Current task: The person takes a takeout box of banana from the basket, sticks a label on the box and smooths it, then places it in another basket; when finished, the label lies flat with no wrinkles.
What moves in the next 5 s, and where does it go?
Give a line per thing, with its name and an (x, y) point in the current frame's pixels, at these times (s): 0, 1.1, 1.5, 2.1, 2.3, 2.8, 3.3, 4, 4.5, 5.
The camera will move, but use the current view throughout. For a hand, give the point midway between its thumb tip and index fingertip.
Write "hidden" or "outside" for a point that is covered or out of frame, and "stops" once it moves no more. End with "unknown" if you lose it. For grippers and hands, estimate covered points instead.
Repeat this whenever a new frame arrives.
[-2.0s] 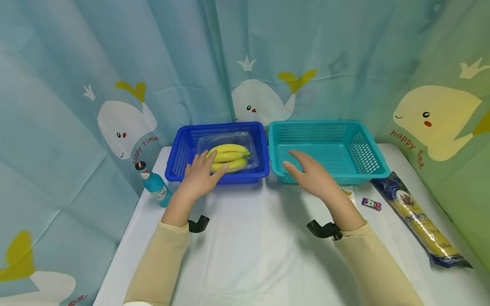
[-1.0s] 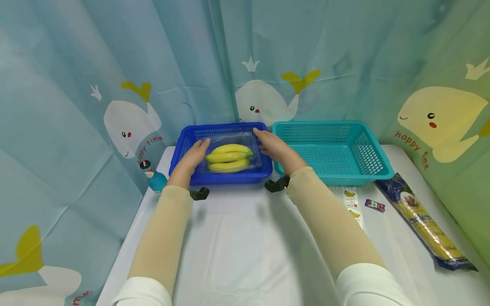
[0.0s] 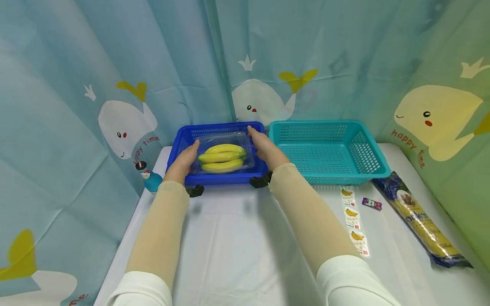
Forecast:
clear plastic box of bananas: (223, 155) (223, 154) (222, 148) (232, 144) (240, 146) (251, 158) (260, 174) (270, 204) (271, 210) (270, 211)
left hand: (205, 143) (207, 142) (205, 135) (212, 129) (216, 132) (223, 136) (232, 148) (244, 176) (247, 185) (249, 187)
right hand: (258, 130) (254, 135) (256, 129) (272, 123) (279, 124) (296, 133) (305, 149) (312, 176) (309, 182) (307, 185)

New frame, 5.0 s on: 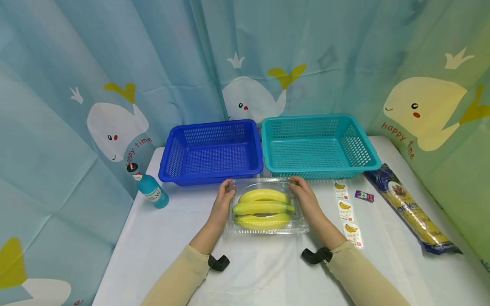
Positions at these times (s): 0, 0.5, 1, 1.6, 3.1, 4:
right hand: (300, 180) (299, 180) (320, 183) (353, 199) (351, 205) (358, 200)

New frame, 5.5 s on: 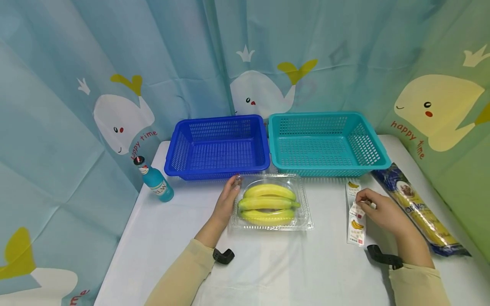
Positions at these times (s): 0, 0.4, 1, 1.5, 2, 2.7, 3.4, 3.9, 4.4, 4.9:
white banana sticker label: (356, 209) (354, 210) (351, 203) (332, 185) (311, 181) (286, 177) (273, 187) (272, 188) stops
right hand: (367, 202) (363, 204) (363, 197) (344, 183) (323, 175) (293, 176) (278, 187) (276, 188) stops

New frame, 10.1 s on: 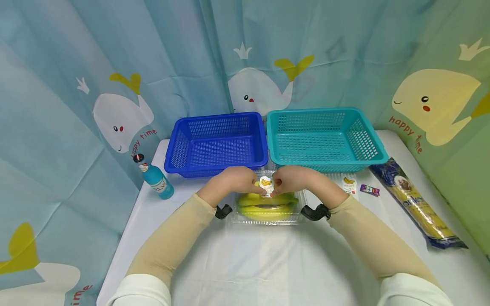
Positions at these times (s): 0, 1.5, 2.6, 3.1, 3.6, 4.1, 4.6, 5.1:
left hand: (266, 193) (265, 183) (263, 179) (243, 175) (239, 177) (239, 176) (243, 178) (243, 178)
right hand: (287, 192) (284, 181) (286, 178) (306, 175) (313, 176) (311, 176) (307, 179) (307, 179)

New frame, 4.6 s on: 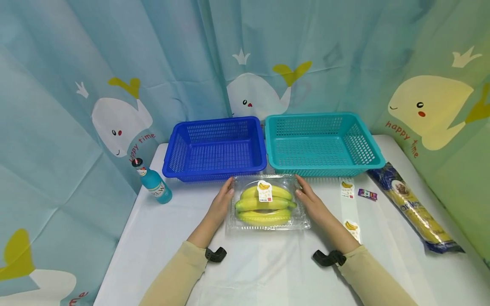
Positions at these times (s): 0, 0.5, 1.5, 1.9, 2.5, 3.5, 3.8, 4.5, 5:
clear plastic box of bananas: (266, 203) (266, 204) (269, 202) (273, 198) (283, 175) (299, 148) (304, 144) (314, 140) (313, 142)
white banana sticker label: (264, 191) (264, 192) (268, 190) (271, 185) (282, 162) (300, 135) (305, 129) (314, 125) (312, 129)
left hand: (241, 182) (242, 182) (244, 180) (245, 174) (253, 150) (268, 129) (274, 125) (287, 127) (294, 133)
right hand: (306, 183) (306, 183) (309, 178) (314, 173) (327, 149) (347, 130) (348, 126) (354, 120) (350, 123)

